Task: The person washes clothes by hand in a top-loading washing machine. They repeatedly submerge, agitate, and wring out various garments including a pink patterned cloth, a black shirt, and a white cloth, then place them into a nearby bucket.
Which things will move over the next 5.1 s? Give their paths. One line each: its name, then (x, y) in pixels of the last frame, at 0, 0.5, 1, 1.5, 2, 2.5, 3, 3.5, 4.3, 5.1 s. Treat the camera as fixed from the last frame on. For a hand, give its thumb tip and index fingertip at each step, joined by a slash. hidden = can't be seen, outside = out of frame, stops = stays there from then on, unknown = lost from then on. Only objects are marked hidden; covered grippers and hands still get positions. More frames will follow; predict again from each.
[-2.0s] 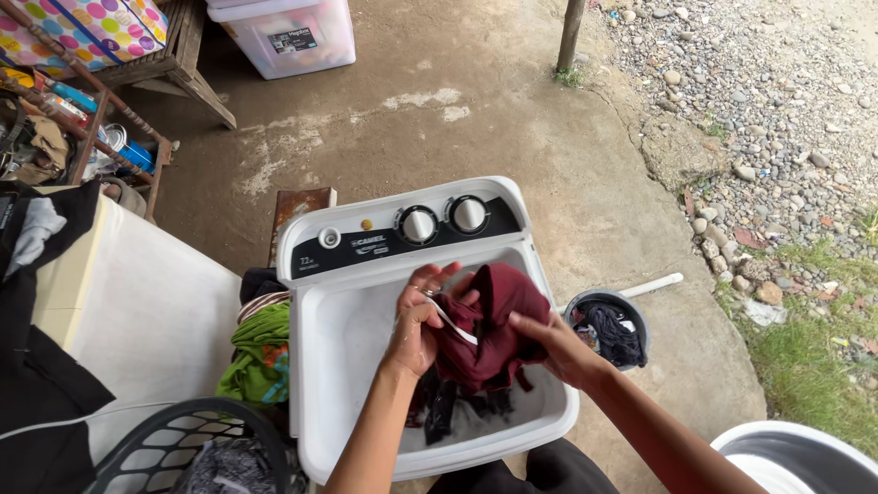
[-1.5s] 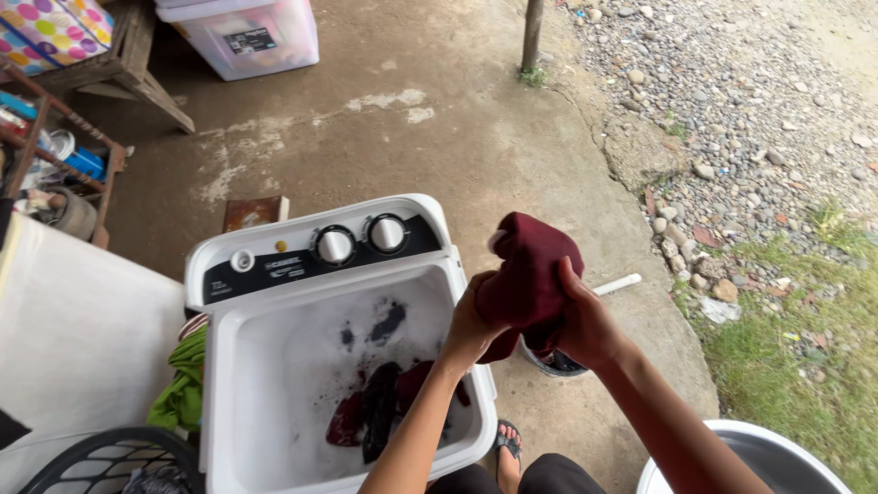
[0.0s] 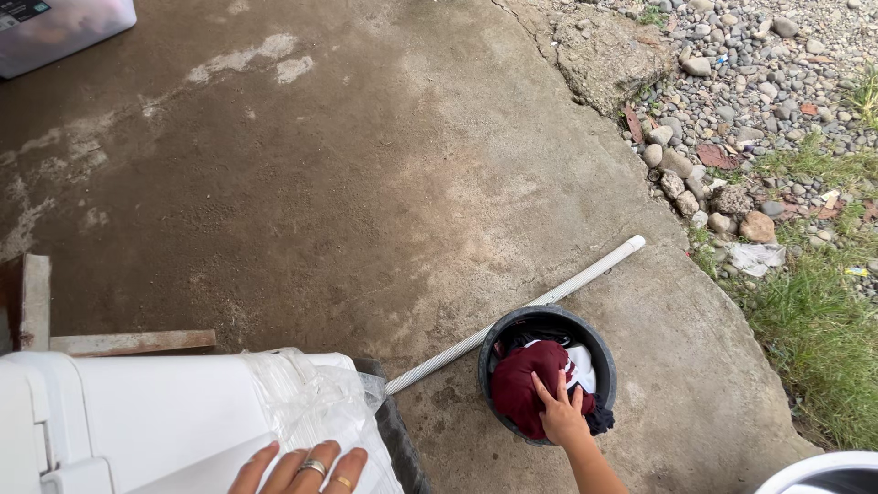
maroon garment with white trim: (530, 383) (505, 385) (505, 385) hidden hidden hidden hidden hidden hidden hidden
left hand: (353, 491)/(357, 457) outside/(376, 481) outside outside outside outside outside outside outside outside
right hand: (540, 414)/(529, 374) (487, 451)/(475, 427) outside outside outside outside outside outside outside outside

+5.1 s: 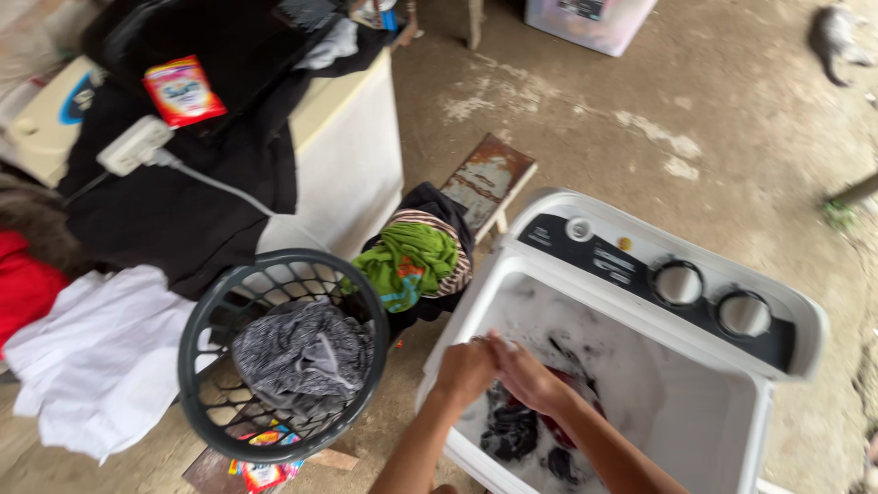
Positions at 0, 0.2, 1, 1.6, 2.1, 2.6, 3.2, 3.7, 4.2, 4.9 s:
grey speckled garment: (302, 357) (302, 357) (354, 350) (431, 202) (456, 236) stops
plain grey garment: (313, 406) (313, 406) (313, 406) (313, 406) (327, 348) (315, 344) (293, 307) (302, 233) (345, 229) (406, 153)
left hand: (494, 358)/(491, 359) (420, 346)/(409, 335) (333, 350)/(340, 346) (317, 328)/(323, 320) (354, 391)/(342, 344) (296, 357)/(297, 336) (226, 310)/(244, 299) (340, 321)/(293, 293) (249, 246)/(257, 232) (338, 124)/(355, 115)
right hand: (496, 328)/(473, 344) (423, 343)/(412, 330) (355, 381)/(356, 329) (455, 191)/(451, 182) (413, 303)/(411, 289) (389, 321)/(386, 300) (330, 325)/(334, 292) (284, 216)/(273, 205) (390, 227)/(416, 165) (394, 178)/(434, 143)

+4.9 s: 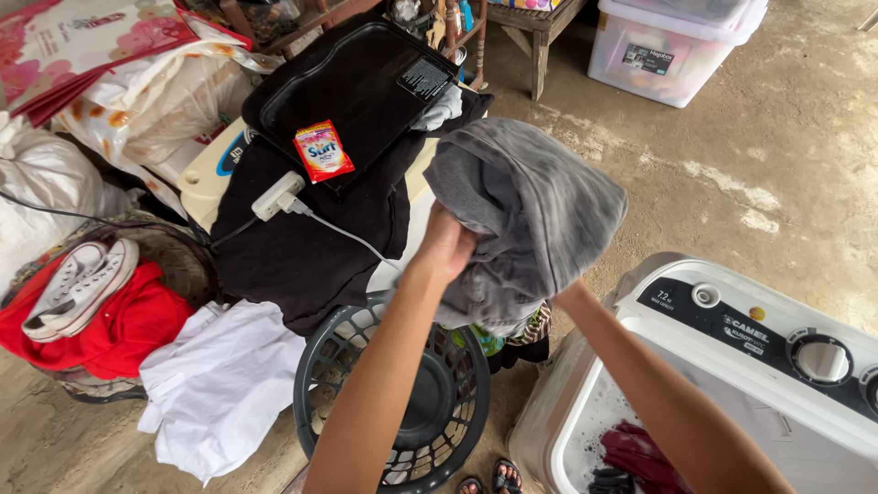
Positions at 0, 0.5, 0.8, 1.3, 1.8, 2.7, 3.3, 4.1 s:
plain grey garment: (521, 220) (514, 276) (492, 303) stops
small black cloth: (379, 410) (379, 410) (379, 410) (379, 410) (379, 410) (435, 318) (495, 299) (483, 305)
left hand: (467, 193)/(478, 184) (432, 304)/(428, 301) (393, 358)/(391, 354) (334, 426)/(324, 404) (351, 469)/(352, 448) (425, 332)/(446, 325) (455, 335)/(452, 323) (344, 411)/(301, 391)
right hand: (511, 243)/(541, 209) (506, 305)/(530, 274) (496, 348)/(508, 313) (453, 341)/(443, 323) (392, 468)/(369, 432) (431, 342)/(425, 314) (489, 321)/(489, 295) (486, 378)/(495, 368)

